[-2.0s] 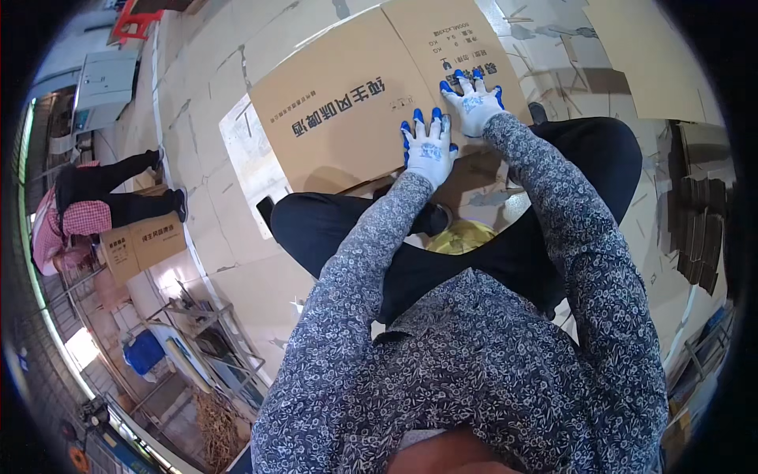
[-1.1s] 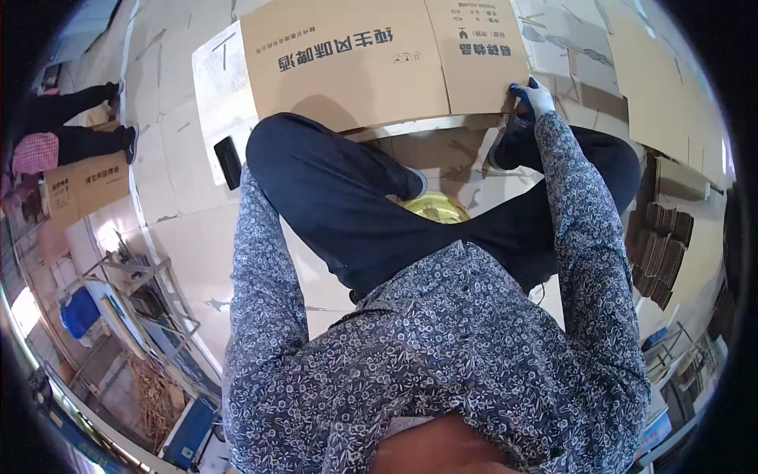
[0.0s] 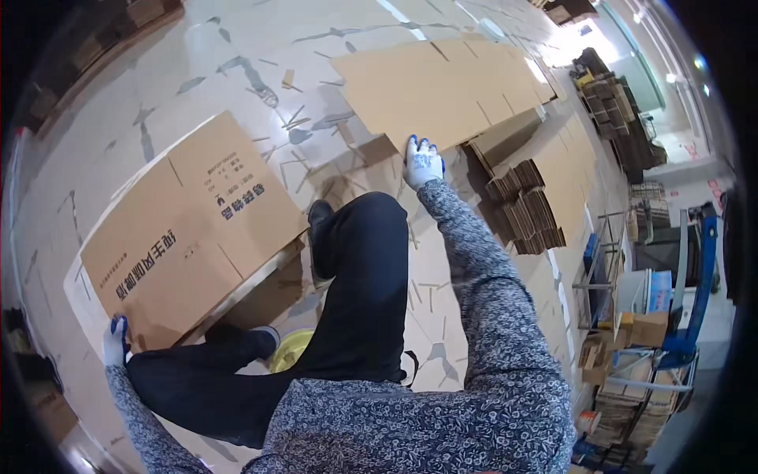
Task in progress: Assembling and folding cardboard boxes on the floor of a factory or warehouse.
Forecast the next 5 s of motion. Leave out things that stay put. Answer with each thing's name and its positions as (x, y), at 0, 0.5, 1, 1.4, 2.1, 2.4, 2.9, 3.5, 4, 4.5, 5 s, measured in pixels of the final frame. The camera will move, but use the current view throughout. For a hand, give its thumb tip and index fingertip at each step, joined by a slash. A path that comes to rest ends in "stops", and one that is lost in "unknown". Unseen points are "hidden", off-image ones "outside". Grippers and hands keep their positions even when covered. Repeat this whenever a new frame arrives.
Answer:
printed brown cardboard box blank: (438, 89) (423, 103) (446, 113) (407, 81) (166, 240) (167, 244) (178, 223) (207, 216) (231, 216) (161, 237) (175, 237)
left hand: (119, 322)/(120, 317) (119, 326)/(122, 324) (135, 311)/(135, 318) (130, 310)/(133, 315) (133, 307)/(124, 319) (146, 306)/(134, 316) (142, 307)/(136, 313) (199, 264)/(164, 224) (219, 251)/(187, 211) unknown
right hand: (402, 161)/(414, 135) (525, 117)/(527, 114) (490, 157)/(482, 158) (509, 103)/(494, 97) (257, 268)/(253, 254) (253, 252)/(249, 254) (244, 247)/(249, 279) (235, 258)/(244, 290) (388, 122)/(396, 113) (311, 205)/(299, 146) (272, 171)/(281, 136)

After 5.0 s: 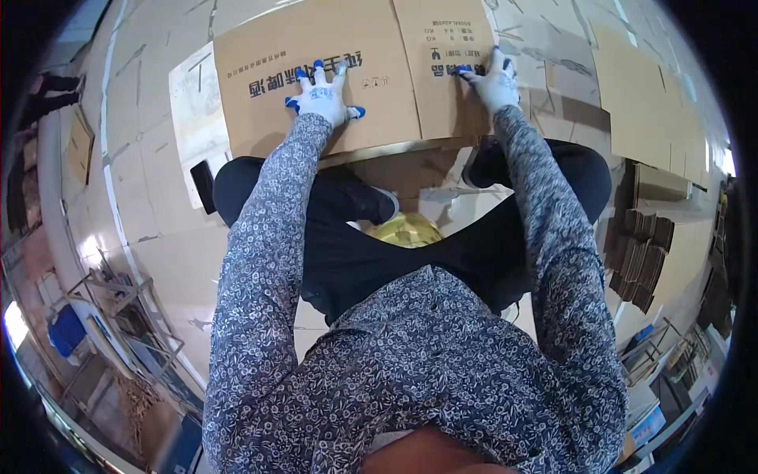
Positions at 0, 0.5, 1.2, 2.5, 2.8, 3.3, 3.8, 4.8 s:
printed brown cardboard box blank: (361, 73) (357, 85) (356, 70) (360, 77) (360, 66) (359, 62) (362, 75) (371, 61)
left hand: (360, 112)/(342, 63) (388, 147)/(380, 99) (371, 123)/(352, 72) (378, 118)/(363, 65) (378, 122)/(361, 68) unknown
right hand: (466, 72)/(491, 50) (459, 73)/(487, 65) (491, 45)/(498, 52) (422, 89)/(430, 47) (416, 91)/(427, 49) (416, 85)/(424, 49) (416, 80)/(424, 47) (500, 76)/(514, 48)

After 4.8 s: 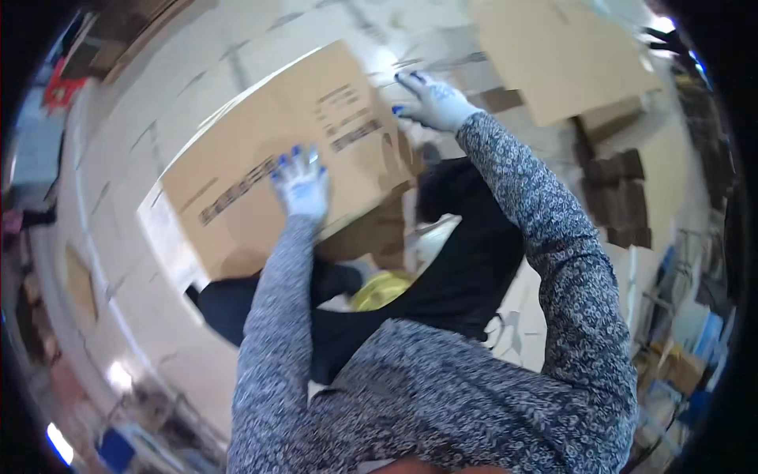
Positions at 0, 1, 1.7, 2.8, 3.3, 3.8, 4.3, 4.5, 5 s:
printed brown cardboard box blank: (563, 57) (570, 58) (542, 73) (275, 148) (286, 143) (288, 137) (325, 138) (315, 146) (318, 151)
left hand: (328, 172)/(315, 149) (317, 173)/(305, 148) (322, 172)/(306, 149) (207, 199)/(179, 209) (207, 200)/(201, 208) (203, 194)/(204, 198) (202, 197)/(190, 193) (273, 191)/(243, 153) (328, 206)/(320, 165)
right hand: (401, 116)/(403, 81) (654, 120)/(661, 117) (601, 123)/(590, 118) (381, 176)/(375, 159) (365, 166)/(361, 176) (361, 182)/(360, 184) (344, 171)/(349, 199) (340, 176)/(344, 202) (394, 101)/(398, 114)

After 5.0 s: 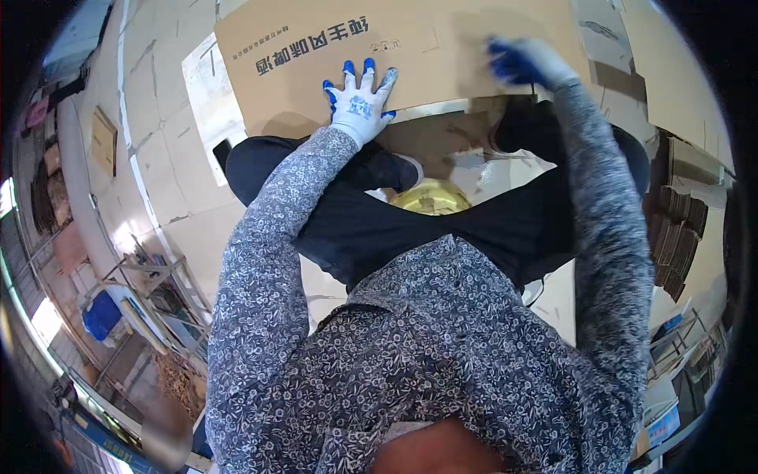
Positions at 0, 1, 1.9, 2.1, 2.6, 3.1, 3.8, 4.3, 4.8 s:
printed brown cardboard box blank: (397, 59) (374, 37) (375, 49) (369, 42) (373, 39) (369, 59) (366, 42) (371, 31) (371, 31)
right hand: (497, 41)/(494, 55) (453, 96)/(450, 54) (456, 43)/(485, 10) (456, 45)/(483, 14) (447, 55)/(458, 13) unknown

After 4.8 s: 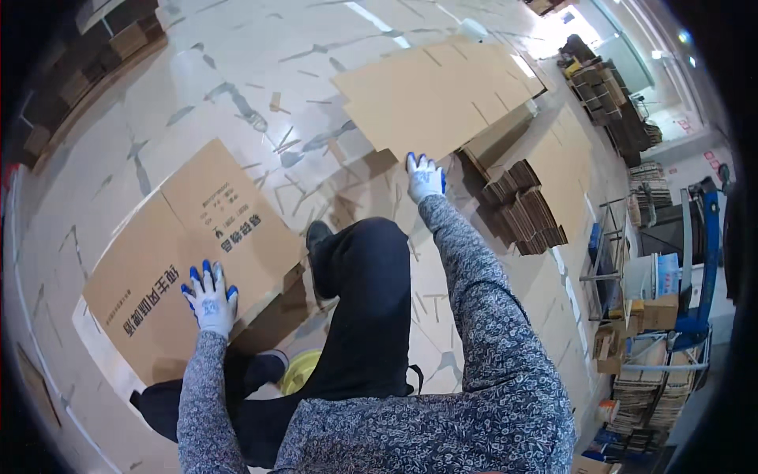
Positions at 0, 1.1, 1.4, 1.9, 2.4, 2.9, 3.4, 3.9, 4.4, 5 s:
printed brown cardboard box blank: (438, 95) (411, 140) (417, 117) (182, 224) (186, 239) (198, 226) (241, 196) (241, 193) (196, 225) (215, 245)
left hand: (234, 292)/(216, 263) (226, 296)/(210, 267) (232, 287)/(212, 259) (115, 294)/(131, 280) (124, 287)/(108, 303) (124, 284)/(125, 311) (186, 263)/(145, 249) (195, 266)/(156, 248) (203, 257)/(163, 240) unknown
right hand: (409, 178)/(414, 151) (447, 164)/(446, 166) (477, 143)/(468, 139) (291, 245)/(284, 234) (277, 277)/(272, 293) (262, 297)/(266, 310) (243, 303)/(249, 319) (406, 123)/(414, 123) (315, 242)/(295, 186) (307, 174)/(315, 128)

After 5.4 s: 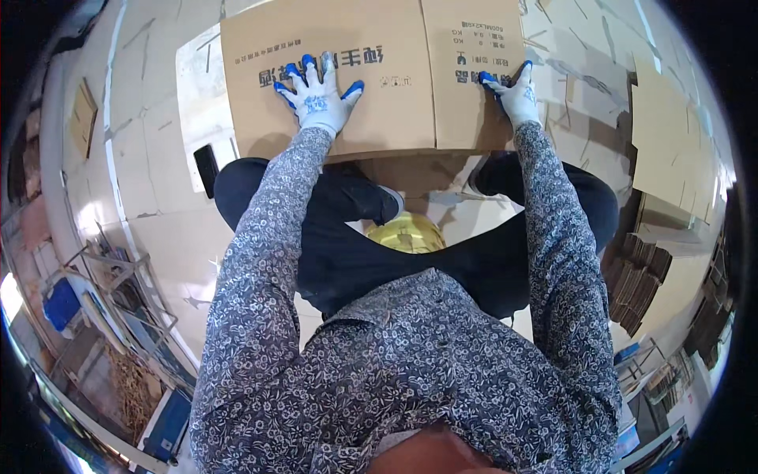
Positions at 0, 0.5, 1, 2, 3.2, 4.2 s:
printed brown cardboard box blank: (373, 77) (370, 63) (372, 92) (367, 62) (374, 63) (376, 58)
printed brown cardboard box blank: (673, 142) (673, 142) (673, 142) (673, 142) (673, 142) (678, 156)
left hand: (360, 87)/(328, 53) (362, 87)/(331, 51) (259, 54)/(215, 69) (435, 68)/(434, 30) (434, 142)/(439, 103) (402, 98)/(408, 63)
right hand: (484, 79)/(531, 66) (479, 77)/(526, 62) (486, 73)/(521, 51) (478, 78)/(519, 59) (449, 130)/(454, 76) (611, 175)/(630, 168)

